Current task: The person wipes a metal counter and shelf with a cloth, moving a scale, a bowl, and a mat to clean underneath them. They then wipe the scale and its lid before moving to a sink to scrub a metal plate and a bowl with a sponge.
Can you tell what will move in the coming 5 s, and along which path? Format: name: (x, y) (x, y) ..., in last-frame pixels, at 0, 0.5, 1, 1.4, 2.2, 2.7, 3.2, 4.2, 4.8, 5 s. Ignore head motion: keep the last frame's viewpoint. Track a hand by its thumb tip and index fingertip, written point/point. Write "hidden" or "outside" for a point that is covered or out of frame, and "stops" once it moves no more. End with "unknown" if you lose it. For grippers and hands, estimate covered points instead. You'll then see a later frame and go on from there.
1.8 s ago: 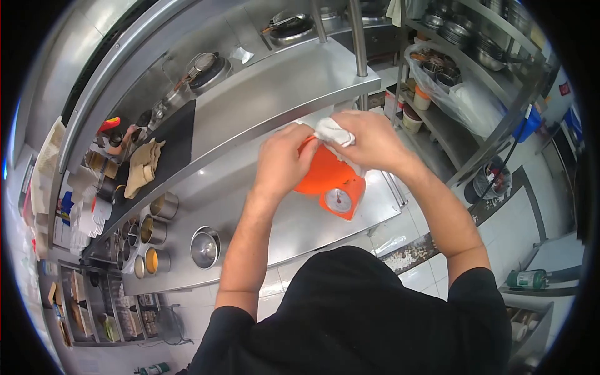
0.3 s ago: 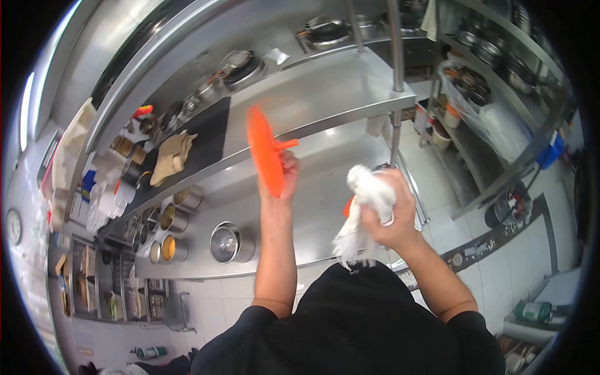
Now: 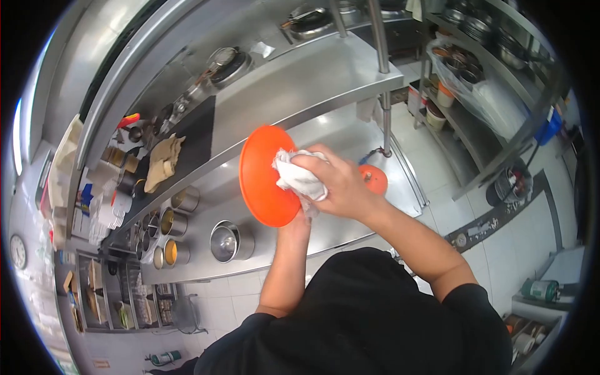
orange kitchen scale body: (373, 181) (373, 181) (373, 181) (373, 181) (381, 183) (395, 174) (401, 176) (402, 178) (398, 179) (397, 183)
round orange scale lid: (269, 175) (286, 202) (321, 179) (343, 159) (337, 160) stops
white cleaning cloth: (300, 175) (392, 196) (409, 202) (416, 209) (383, 177) (394, 179) (392, 166) (399, 206) (408, 183) (408, 191)
left hand: (282, 168)/(286, 156) (270, 198)/(269, 196) (312, 174)/(315, 166) (337, 170)/(341, 163) (375, 206)/(373, 167) (382, 205)/(375, 166) (388, 198)/(372, 164) (395, 189)/(371, 164) (389, 175)/(372, 162) (388, 178)/(369, 165)
right hand: (300, 189)/(295, 157) (388, 189)/(391, 182) (406, 198)/(409, 191) (414, 204)/(419, 198) (379, 184)/(383, 171) (396, 182)/(397, 181) (393, 171)/(393, 164) (399, 204)/(398, 210) (398, 201)/(407, 187) (400, 219)/(409, 209)

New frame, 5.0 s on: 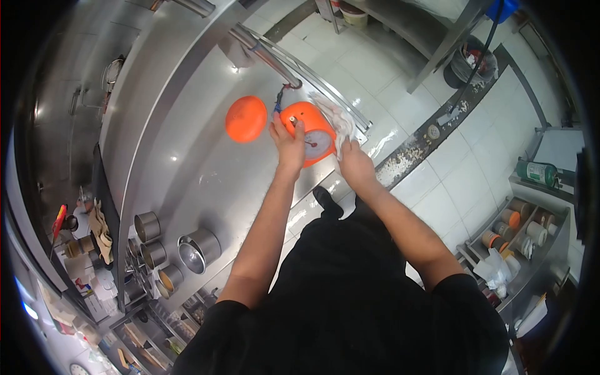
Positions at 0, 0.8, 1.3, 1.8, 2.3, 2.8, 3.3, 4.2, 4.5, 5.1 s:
orange kitchen scale body: (307, 132) (304, 133) (303, 135) (293, 136) (302, 133) (308, 132) (322, 136) (316, 139) (324, 132) (326, 130)
white cleaning cloth: (338, 122) (339, 149) (311, 190) (271, 200) (287, 119) (285, 122) (296, 136) (295, 132) (294, 126) (272, 127)
left hand: (301, 123)/(275, 115) (308, 127)/(277, 116) (308, 127)/(276, 116) (261, 175)/(283, 175) (279, 115)/(281, 114) (276, 117)/(284, 116) (288, 126)/(285, 125) (297, 113)/(307, 113) (291, 113)/(298, 111) (259, 122)/(277, 117)
right hand: (341, 159)/(347, 143) (340, 172)/(336, 155) (307, 194)/(311, 183) (265, 207)/(269, 191) (293, 143)/(310, 101) (299, 136)/(320, 105) (341, 103)/(328, 111) (331, 117)/(327, 107) (345, 96)/(325, 108) (350, 109)/(328, 111)

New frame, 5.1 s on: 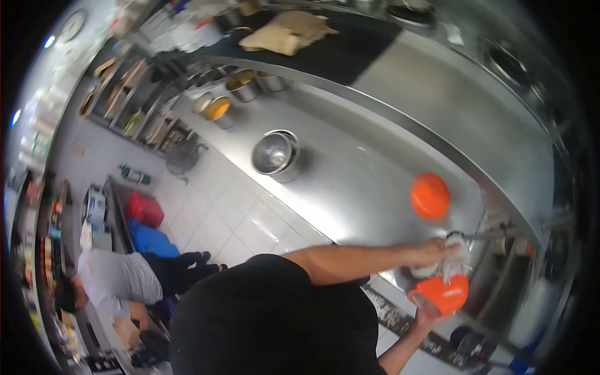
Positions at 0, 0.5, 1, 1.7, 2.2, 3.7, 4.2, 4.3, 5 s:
orange kitchen scale body: (442, 293) (432, 283) (407, 265) (414, 280) (393, 254) (475, 118) (495, 96) (508, 102) (517, 117)
white cleaning cloth: (450, 260) (429, 252) hidden hidden (402, 199) (397, 144) (335, 165) (325, 170) (326, 186)
left hand: (457, 255)/(454, 258) (440, 253)/(441, 256) (423, 234)/(436, 256) (429, 251)/(440, 272) (412, 215)/(428, 224) (406, 124)/(411, 107) (340, 148)/(349, 142) (330, 154)/(339, 149) (332, 170)/(342, 171)
right hand: (456, 305)/(450, 283) (461, 302)/(453, 280) (462, 264)/(454, 262) (500, 248)/(495, 248) (464, 263)/(446, 241) (479, 192)/(498, 176) (490, 93)/(528, 91) (500, 92)/(537, 100) (442, 220)/(447, 220)

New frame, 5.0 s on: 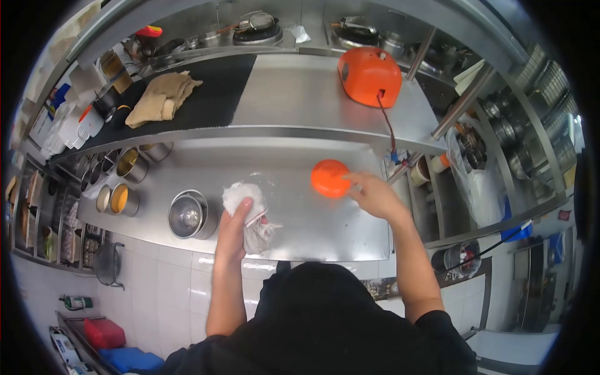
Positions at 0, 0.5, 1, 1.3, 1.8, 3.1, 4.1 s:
round orange scale lid: (331, 179) (329, 177) (309, 195) (324, 201) (387, 157) (384, 42) hidden
white cleaning cloth: (248, 213) (260, 232) (296, 228) (297, 209) (280, 206) (270, 214) (387, 211)
left hand: (247, 198)/(254, 195) (264, 219)/(267, 218) (284, 205)/(300, 206) (306, 210)/(312, 199) (267, 187)/(282, 180) (262, 201)/(276, 197) (169, 227)/(166, 232)
right hand: (350, 185)/(354, 183) (334, 175)/(338, 170) (330, 202)/(325, 198) (360, 225)/(366, 200) (411, 193)/(407, 171) (405, 66)/(412, 52) (381, 219)/(390, 213)

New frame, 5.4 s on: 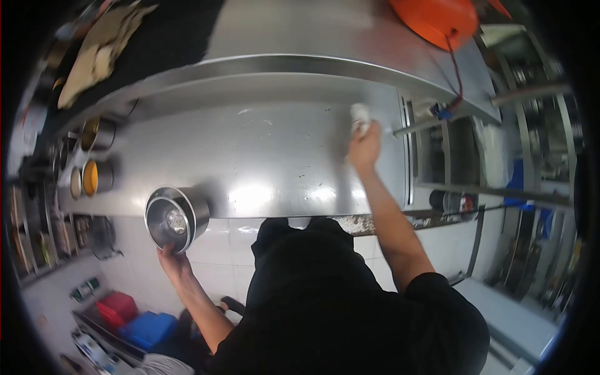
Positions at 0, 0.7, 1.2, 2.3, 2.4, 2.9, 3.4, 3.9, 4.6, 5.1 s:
white cleaning cloth: (360, 120) (366, 48) (300, 133) (334, 180) (309, 229) (401, 163) (398, 149) (368, 124) (373, 49) (310, 20)
stacked steel bowls: (175, 219) (259, 281) (297, 242) (321, 224) (317, 235) (320, 229) (329, 224) (322, 223) (310, 225) (309, 225)
left hand: (171, 243)/(163, 230) (269, 298)/(256, 297) (294, 260)/(288, 259) (313, 239)/(309, 240) (313, 240)/(309, 241) (313, 242)/(308, 244) (319, 237)/(314, 240) (314, 238)/(309, 241) stops
right hand: (359, 127)/(369, 121) (362, 54)/(368, 50) (312, 142)/(305, 131) (341, 188)/(339, 180) (326, 226)/(319, 220) (404, 163)/(405, 157) (392, 158)/(397, 145) (373, 127)/(376, 120) (365, 59)/(373, 54) (314, 28)/(312, 22)

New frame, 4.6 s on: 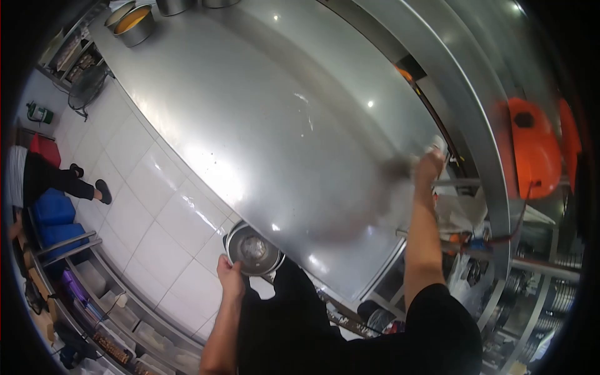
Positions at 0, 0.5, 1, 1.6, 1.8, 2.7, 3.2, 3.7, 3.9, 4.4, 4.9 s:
white cleaning cloth: (436, 149) (407, 86) (289, 119) (294, 232) (415, 176) (264, 266) (406, 203) (309, 293) (385, 284) (294, 246) (186, 170)
stacked steel bowls: (254, 248) (252, 247) (250, 246) (254, 251) (254, 251) (256, 262) (278, 278) (283, 287) (286, 288) (247, 283) (187, 294)
left hand: (241, 262)/(234, 262) (243, 262)/(237, 261) (241, 263)/(234, 265) (242, 266)/(235, 271) (241, 265)/(235, 268) (244, 272)/(237, 275) (262, 288)/(255, 290) (267, 296)/(261, 298) (268, 297)/(263, 299) (231, 294)/(224, 297) (180, 308)/(172, 311)
right hand: (424, 151)/(433, 153) (405, 94)/(407, 89) (290, 136)/(287, 117) (308, 235)/(307, 224) (418, 178)/(417, 173) (280, 260)/(268, 253) (406, 210)/(411, 197) (324, 296)/(323, 286) (381, 292)/(389, 280) (271, 268)/(285, 247) (199, 199)/(181, 178)

